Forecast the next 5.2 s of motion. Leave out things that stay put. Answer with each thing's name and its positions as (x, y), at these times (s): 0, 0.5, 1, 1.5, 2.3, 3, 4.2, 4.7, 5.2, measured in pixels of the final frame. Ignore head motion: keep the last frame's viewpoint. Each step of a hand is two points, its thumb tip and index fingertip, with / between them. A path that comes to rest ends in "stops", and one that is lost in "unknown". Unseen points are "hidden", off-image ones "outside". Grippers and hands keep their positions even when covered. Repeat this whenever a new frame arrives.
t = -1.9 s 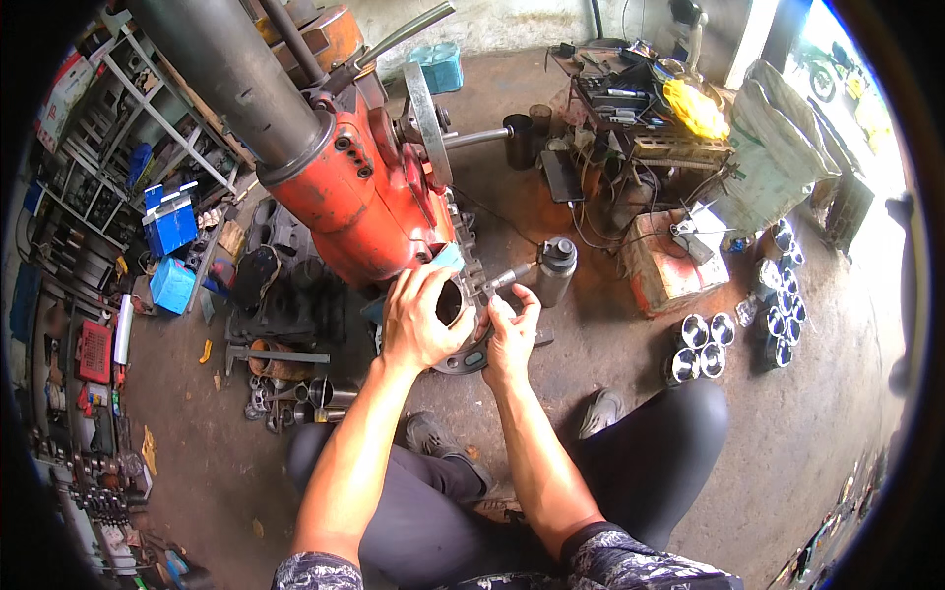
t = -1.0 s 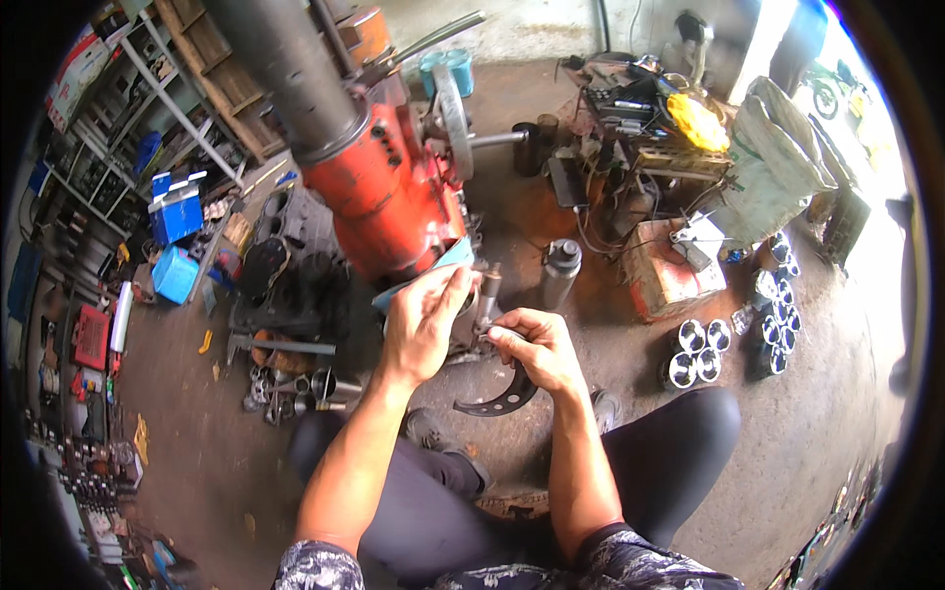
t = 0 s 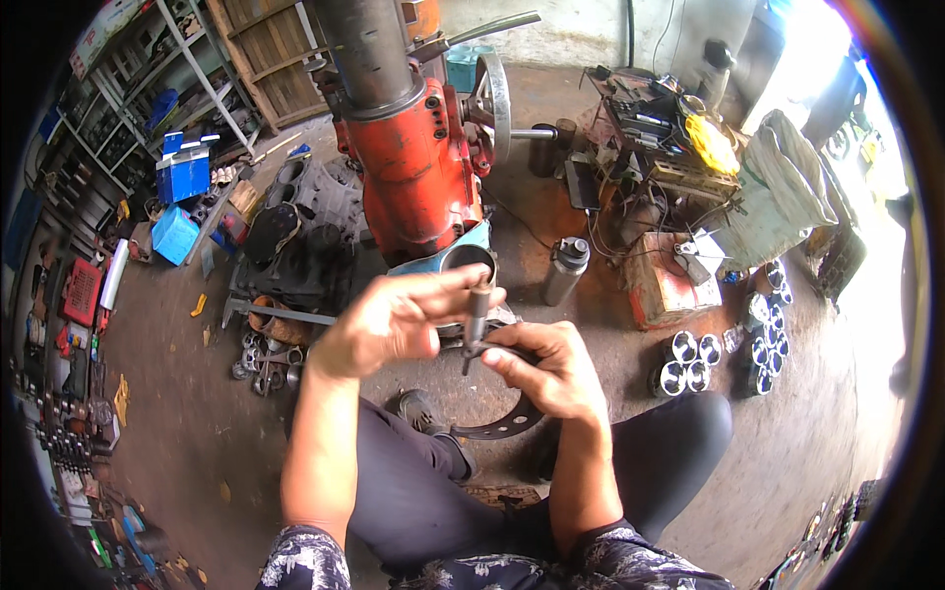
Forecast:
large C-frame outside micrometer: (480, 347) (479, 347) (453, 364) (517, 300) (505, 285) stops
left hand: (437, 337)/(476, 270) (426, 282)/(466, 271) (461, 315)/(520, 287) (462, 266)/(443, 222) (489, 279)/(480, 239) stops
right hand: (479, 366)/(482, 355) (480, 357)/(478, 352) (462, 369)/(456, 366) (521, 298)/(518, 305) (516, 280)/(530, 273) stops

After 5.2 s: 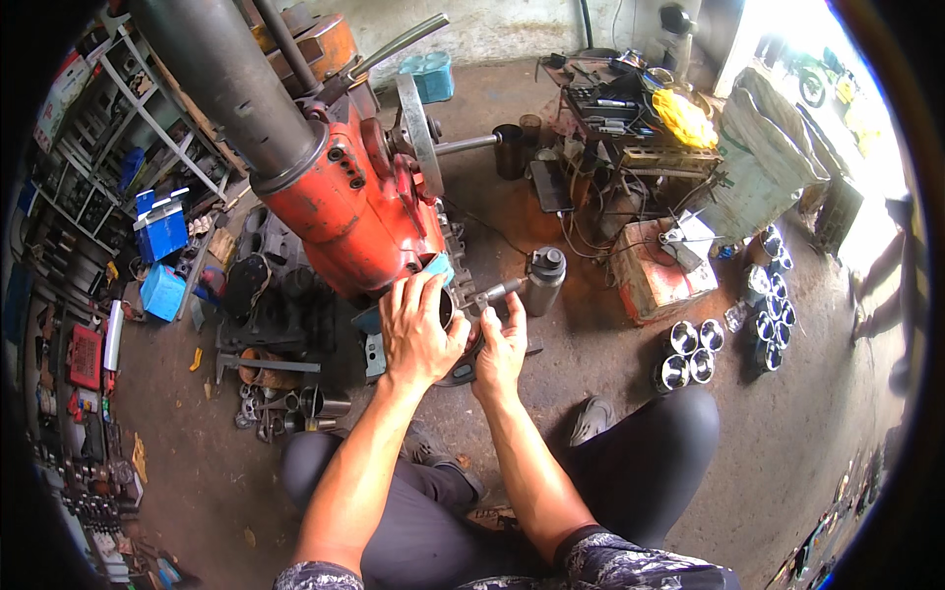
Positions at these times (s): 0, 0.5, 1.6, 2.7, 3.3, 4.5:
right hand: (484, 308)/(504, 290) (474, 313)/(494, 295) (481, 306)/(505, 290) (490, 305)/(499, 290) (477, 308)/(482, 294) (478, 310)/(483, 300)

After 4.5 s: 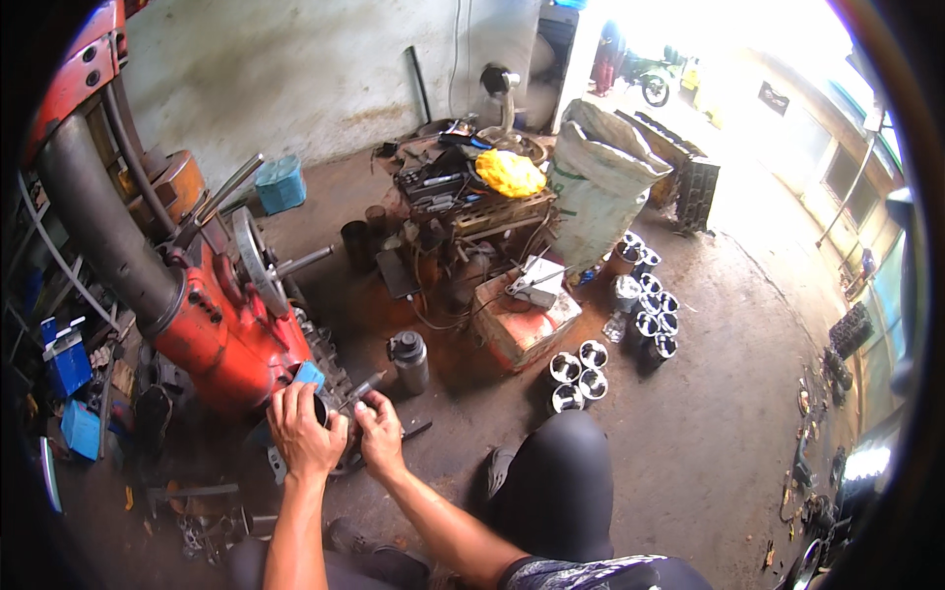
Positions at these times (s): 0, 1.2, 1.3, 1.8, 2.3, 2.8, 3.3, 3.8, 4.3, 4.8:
right hand: (355, 403)/(359, 394) (363, 406)/(366, 394) (361, 399)/(367, 386) (355, 390)/(363, 374) (364, 402)/(371, 389) (366, 402)/(372, 390) (364, 398)/(369, 387) (367, 404)/(371, 394) (363, 400)/(367, 389) (367, 411)/(371, 400)

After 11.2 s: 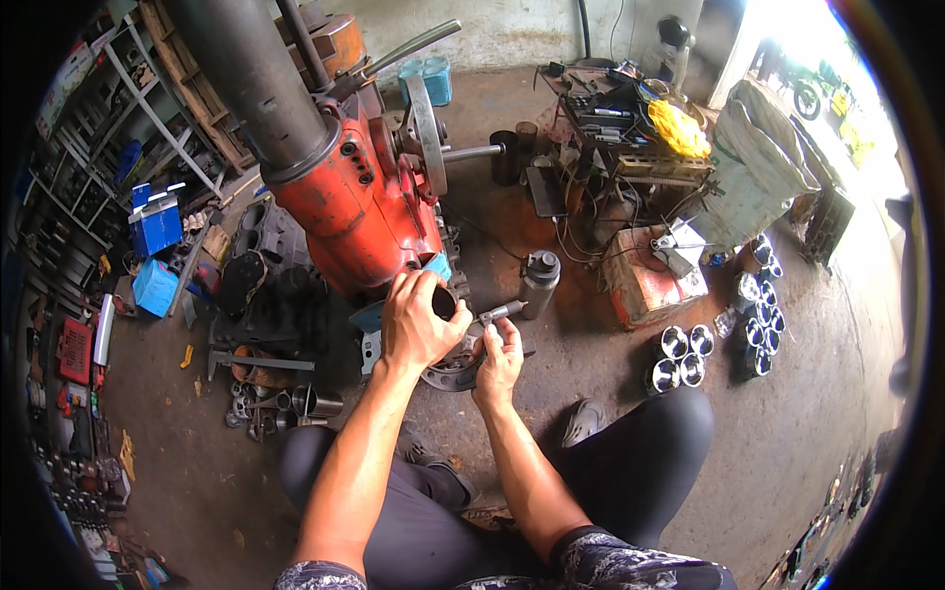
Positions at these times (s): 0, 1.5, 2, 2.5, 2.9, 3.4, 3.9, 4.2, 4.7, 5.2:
right hand: (487, 325)/(492, 316) (483, 305)/(488, 297) (488, 318)/(492, 310) (482, 316)/(485, 308) (476, 326)/(473, 334) (478, 318)/(475, 326) (485, 328)/(481, 336) (483, 316)/(480, 323) stops

